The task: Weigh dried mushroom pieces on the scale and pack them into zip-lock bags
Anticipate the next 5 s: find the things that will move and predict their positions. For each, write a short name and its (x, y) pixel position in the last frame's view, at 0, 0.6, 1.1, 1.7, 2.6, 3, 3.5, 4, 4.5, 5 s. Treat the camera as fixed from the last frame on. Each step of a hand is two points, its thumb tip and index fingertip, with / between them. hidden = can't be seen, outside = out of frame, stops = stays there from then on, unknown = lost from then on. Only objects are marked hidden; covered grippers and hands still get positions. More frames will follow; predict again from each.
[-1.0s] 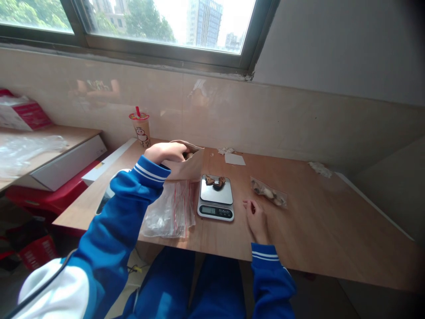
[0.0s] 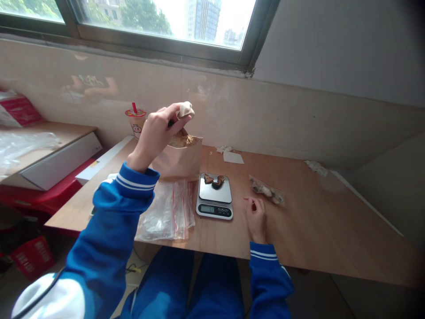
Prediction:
pale mushroom slice with dark stem: hidden (216, 175) (206, 174) (207, 175) (223, 189) (258, 198) (257, 201) (260, 199) stops
small tan mushroom piece: hidden hidden hidden hidden hidden (203, 187) (202, 186) (194, 184) stops
right hand: (249, 199)/(243, 200) (217, 192)/(213, 181) (216, 190)/(214, 190) (219, 189)/(221, 190) (222, 191)/(223, 187) (252, 195)/(256, 193) (256, 203)/(256, 195) (257, 201)/(260, 193) (219, 186)/(214, 183) (212, 176)/(208, 173)

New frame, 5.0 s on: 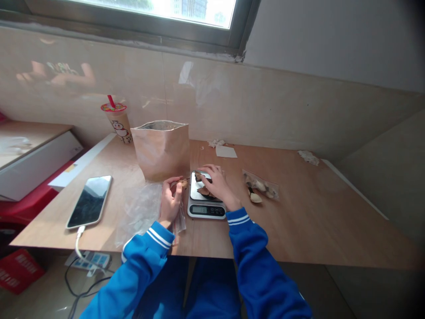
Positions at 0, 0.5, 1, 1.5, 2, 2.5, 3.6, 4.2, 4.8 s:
clear zip-lock bag with red strip: hidden hidden hidden hidden hidden hidden (166, 215) (158, 218) (175, 221)
small tan mushroom piece: (183, 183) (185, 185) (187, 186) (194, 193) (200, 192) stops
left hand: (180, 185)/(178, 180) (181, 185)/(178, 180) (186, 189)/(184, 182) (194, 196)/(192, 188) (195, 194)/(198, 189) (188, 189)/(190, 189) (161, 195)/(158, 189) (165, 204)/(158, 211) (174, 210)/(173, 222)
right hand: (203, 175)/(199, 172) (224, 174)/(218, 172) (250, 198)/(247, 190) (250, 198)/(249, 190) (251, 197)/(249, 190) (245, 198)/(248, 189) (248, 197)/(248, 191) (224, 218)/(218, 213) (174, 225)/(178, 239)

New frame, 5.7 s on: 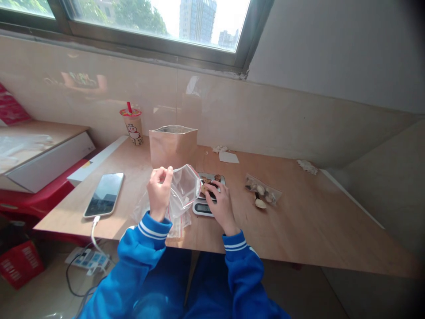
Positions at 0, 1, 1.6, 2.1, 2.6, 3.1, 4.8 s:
long brown mushroom slice: (211, 189) (219, 180) (196, 187) hidden hidden hidden hidden
left hand: (171, 169)/(169, 180) (179, 174)/(182, 180) (178, 173)/(183, 174) (165, 173)/(170, 176) (168, 173)/(172, 181) (167, 174)/(168, 186) (166, 188)/(180, 185)
right hand: (208, 192)/(205, 187) (216, 177)/(216, 173) (188, 177)/(194, 174) (209, 177)/(206, 174) (207, 178)/(204, 176) (215, 180)/(208, 173) (196, 188)/(189, 183)

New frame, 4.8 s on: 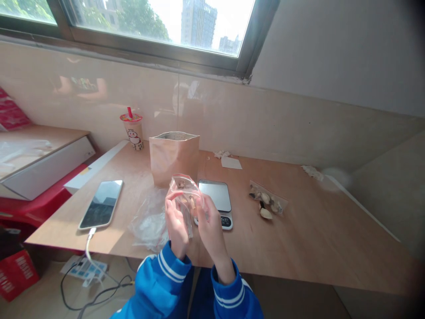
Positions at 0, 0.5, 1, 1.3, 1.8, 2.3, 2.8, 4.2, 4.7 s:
clear zip-lock bag with red strip: (186, 200) (208, 213) (210, 218) (208, 217) (206, 222) (210, 226) (211, 227) (209, 228) (212, 226)
left hand: (166, 200)/(180, 196) (186, 196)/(200, 196) (189, 197)/(196, 198) (188, 198)/(194, 198) (186, 202)/(187, 204) (189, 210)/(194, 213) (190, 211)/(193, 214) (197, 214)/(196, 215) (201, 210)/(200, 210)
right hand: (198, 200)/(191, 194) (232, 206)/(220, 203) (238, 212)/(225, 214) (235, 210)/(226, 209) (236, 215)/(228, 216) (239, 218)/(233, 217) (240, 219)/(235, 221) (228, 220)/(225, 217) (233, 217)/(228, 217)

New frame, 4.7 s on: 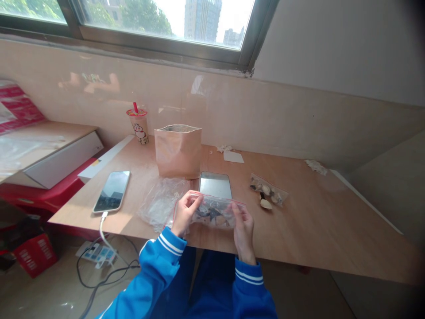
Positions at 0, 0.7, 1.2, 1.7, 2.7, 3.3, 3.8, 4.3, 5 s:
clear zip-lock bag with red strip: (213, 212) (213, 207) (215, 205) (212, 203) (209, 201) (204, 202) (205, 206) (205, 202) (272, 184)
left hand: (203, 197)/(202, 197) (204, 192)/(203, 193) (207, 194)/(207, 192) (206, 193)/(206, 194) (206, 195)/(208, 197) (200, 192)/(205, 192) (198, 195)/(204, 196) (192, 188)/(198, 190) (199, 196)/(208, 198)
right hand: (232, 204)/(228, 205) (227, 196)/(225, 195) (227, 195)/(224, 194) (218, 195)/(217, 196) (217, 189)/(213, 198) (209, 191)/(207, 197) (210, 197)/(204, 201) (214, 198)/(207, 195) (289, 174)/(284, 180)

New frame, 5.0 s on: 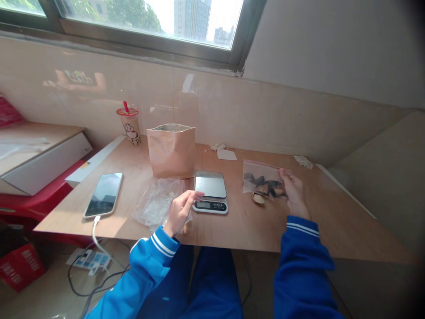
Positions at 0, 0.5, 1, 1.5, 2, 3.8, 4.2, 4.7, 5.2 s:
brown paper pouch: (172, 152) (172, 152) (172, 152) (172, 152) (172, 152) (179, 172) (178, 171) (177, 170) (175, 164)
pale mushroom slice with dark stem: (258, 198) (239, 188) (219, 176) (221, 180) (221, 180) (221, 180) (221, 180) (221, 180) hidden
handful of dried mushroom slices: hidden hidden hidden hidden hidden hidden (181, 187) (200, 184) (209, 183)
left hand: (194, 194)/(203, 196) (184, 194)/(190, 200) (179, 197)/(184, 204) (183, 192)/(189, 194) (175, 125)/(175, 122) (173, 174)/(177, 167) (175, 176)/(180, 170) (169, 163)/(173, 158) (166, 154)/(169, 149)
right hand: (278, 169)/(275, 175) (248, 200)/(247, 195) (218, 177)/(218, 169) (256, 192)/(259, 181) (260, 193)/(259, 186) unknown

